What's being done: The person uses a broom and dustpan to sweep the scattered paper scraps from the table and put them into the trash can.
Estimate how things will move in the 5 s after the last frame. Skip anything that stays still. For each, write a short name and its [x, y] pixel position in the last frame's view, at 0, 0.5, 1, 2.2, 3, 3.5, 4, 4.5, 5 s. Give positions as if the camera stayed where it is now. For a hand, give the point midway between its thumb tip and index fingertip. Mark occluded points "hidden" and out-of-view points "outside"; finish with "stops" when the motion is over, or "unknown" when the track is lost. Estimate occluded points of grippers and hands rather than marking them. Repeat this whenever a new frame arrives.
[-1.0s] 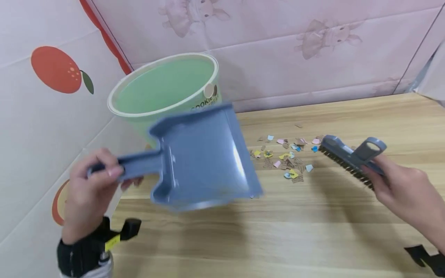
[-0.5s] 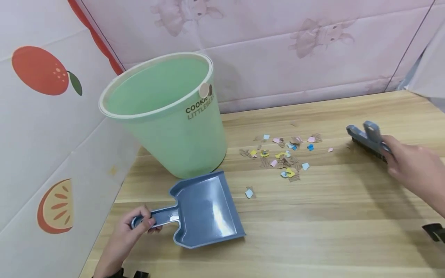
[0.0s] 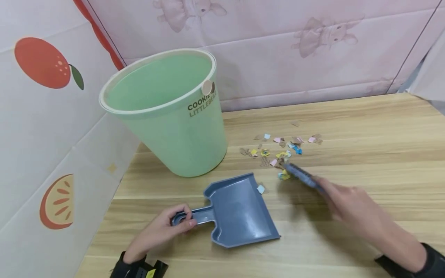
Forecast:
blue-gray plastic dustpan: [236, 212] [259, 212] [253, 202] [200, 117] [145, 76] [142, 83] [141, 67] [205, 115] [234, 207]
blue-gray hand brush with black bristles: [306, 178] [300, 203] [344, 174] [341, 184] [341, 185] [340, 186] [340, 188] [341, 188] [333, 179]
left hand: [189, 223] [211, 221] [197, 215] [91, 132] [56, 85] [61, 47] [40, 80] [132, 156] [177, 205]
right hand: [314, 187] [313, 206] [356, 173] [350, 182] [350, 183] [349, 184] [349, 185] [349, 187] [338, 181]

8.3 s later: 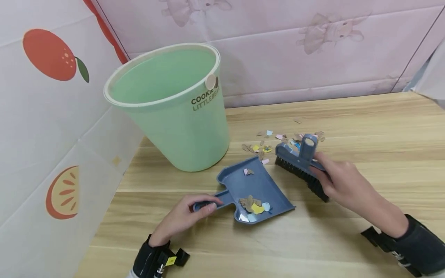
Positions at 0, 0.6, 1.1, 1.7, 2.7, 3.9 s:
blue-gray plastic dustpan: [250, 192] [252, 193] [252, 192] [251, 189] [167, 51] [186, 84]
blue-gray hand brush with black bristles: [302, 164] [307, 162] [307, 161] [307, 161] [306, 161] [313, 155]
left hand: [216, 204] [216, 214] [216, 212] [216, 209] [126, 68] [152, 136]
right hand: [307, 166] [311, 162] [311, 161] [311, 161] [312, 163] [321, 154]

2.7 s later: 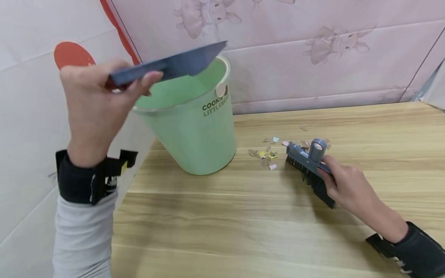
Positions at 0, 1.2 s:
blue-gray plastic dustpan: [184, 63] [201, 92]
blue-gray hand brush with black bristles: [311, 166] [318, 160]
left hand: [149, 77] [169, 137]
right hand: [317, 168] [326, 159]

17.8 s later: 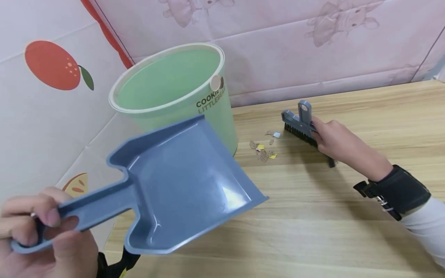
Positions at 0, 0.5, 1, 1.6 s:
blue-gray plastic dustpan: hidden [227, 200] [238, 187] hidden
blue-gray hand brush with black bristles: [305, 130] [289, 124] [264, 135] hidden
right hand: [308, 132] [296, 130] [279, 137] unknown

